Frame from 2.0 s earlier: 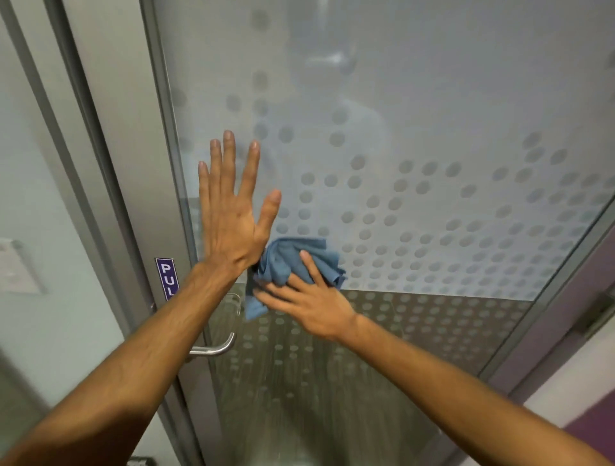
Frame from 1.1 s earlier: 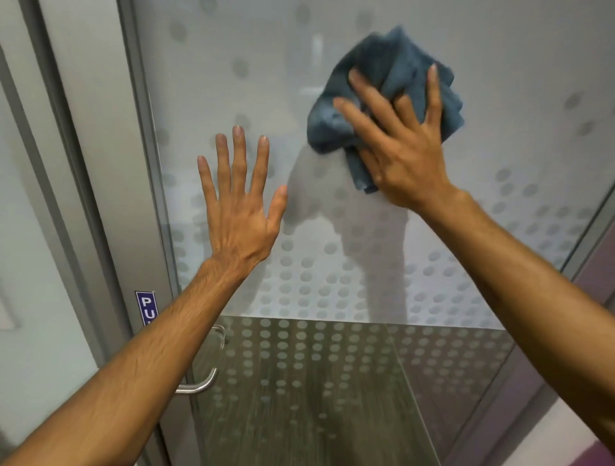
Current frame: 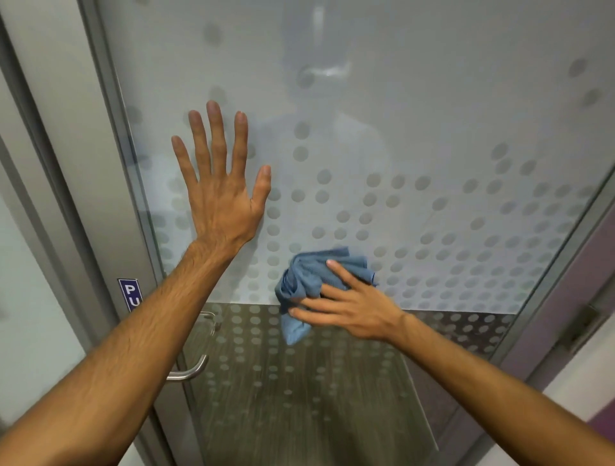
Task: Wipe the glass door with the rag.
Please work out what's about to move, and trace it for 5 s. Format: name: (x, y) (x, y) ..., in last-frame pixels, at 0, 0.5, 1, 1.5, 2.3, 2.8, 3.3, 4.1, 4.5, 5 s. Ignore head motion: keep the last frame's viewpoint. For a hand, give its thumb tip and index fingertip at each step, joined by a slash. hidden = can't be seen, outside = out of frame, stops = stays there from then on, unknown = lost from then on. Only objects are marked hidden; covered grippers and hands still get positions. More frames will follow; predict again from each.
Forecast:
blue cleaning rag: (322, 283) (392, 112) (365, 246) (355, 288) (325, 15) (298, 203) (383, 184) (441, 272) (501, 190) outside
left hand: (264, 160)/(234, 113) (289, 172)/(260, 123) (303, 187)/(280, 139) (311, 193)/(290, 144) (240, 175)/(209, 124) (235, 187)/(203, 129) (330, 176)/(309, 121) (415, 187)/(401, 134) (443, 160)/(433, 101) (440, 118)/(427, 53)
right hand: (331, 297)/(293, 301) (371, 147)/(357, 112) (358, 269)/(336, 251) (362, 303)/(329, 307) (281, 54)/outside (279, 234)/(258, 207) (373, 210)/(345, 191) (432, 295)/(423, 266) (474, 214)/(485, 174) outside

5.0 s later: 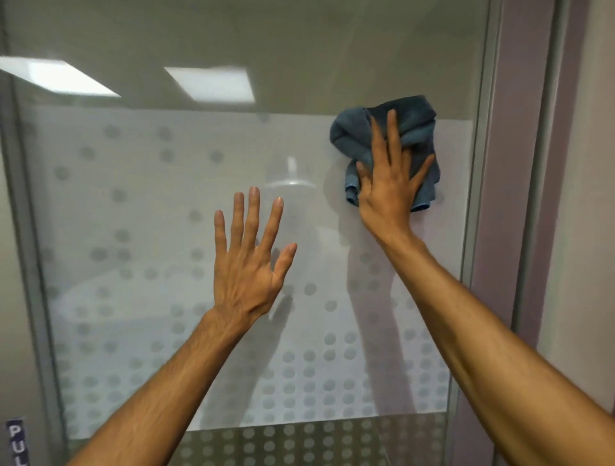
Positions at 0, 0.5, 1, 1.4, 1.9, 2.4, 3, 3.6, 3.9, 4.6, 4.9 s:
blue cleaning rag: (386, 149) (273, 121) (232, 194) (267, 213) (261, 228) (233, 340) (130, 407) outside outside outside outside
left hand: (291, 243)/(273, 201) (224, 235)/(204, 191) (196, 241)/(173, 194) (214, 241)/(214, 220) (213, 216)/(208, 206) (198, 269)/(173, 246) (97, 380)/(40, 328) outside outside outside unknown
right hand: (362, 162)/(378, 117) (250, 146)/(246, 99) (227, 226)/(193, 187) (267, 245)/(270, 203) (279, 272)/(293, 240) (250, 345)/(264, 293) (172, 374)/(183, 332) outside/(95, 416) outside/(32, 446) outside outside

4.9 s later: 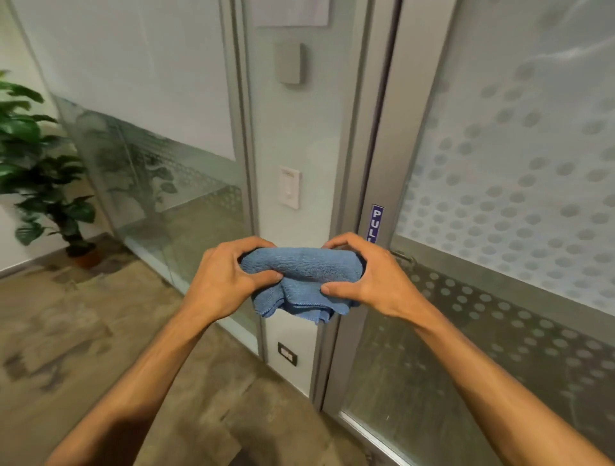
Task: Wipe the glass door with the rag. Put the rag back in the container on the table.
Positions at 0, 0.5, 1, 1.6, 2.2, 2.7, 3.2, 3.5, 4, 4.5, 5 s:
blue cleaning rag: (302, 281) (174, 259) (108, 257) outside outside outside outside hidden hidden outside outside
left hand: (279, 277)/(279, 258) (155, 282)/(157, 260) (107, 282)/(101, 268) outside outside outside outside unknown
right hand: (322, 288)/(326, 253) (210, 257)/(192, 253) (140, 255)/(124, 251) outside outside outside outside outside outside outside outside

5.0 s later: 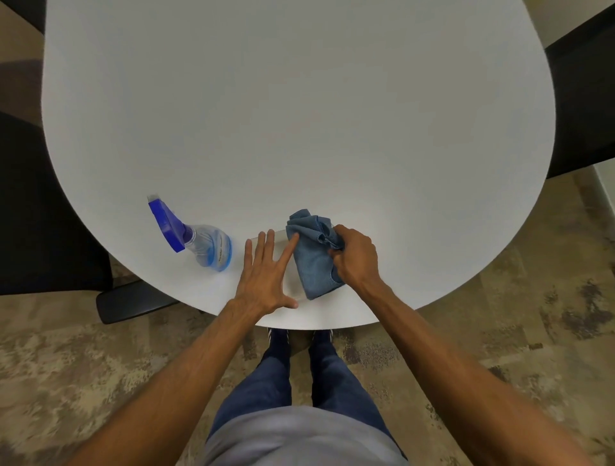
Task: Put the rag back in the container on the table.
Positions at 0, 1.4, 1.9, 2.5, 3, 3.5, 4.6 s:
blue cleaning rag: (315, 253) (309, 255) (282, 262) stops
spray bottle with blue nozzle: (197, 238) (197, 238) (197, 238) (189, 227) (215, 220) (274, 248) (268, 254)
left hand: (303, 303)/(289, 232) (295, 298)/(289, 233) (278, 273)/(260, 234) (183, 286)/(162, 268) (203, 277)/(176, 246) (260, 302)/(241, 244) (259, 293)/(244, 247)
right hand: (338, 251)/(334, 247) (316, 275)/(306, 244) (280, 255)/(285, 231) (166, 253)/(188, 219) (191, 229)/(197, 212) (246, 256)/(257, 234) (249, 271)/(269, 229)

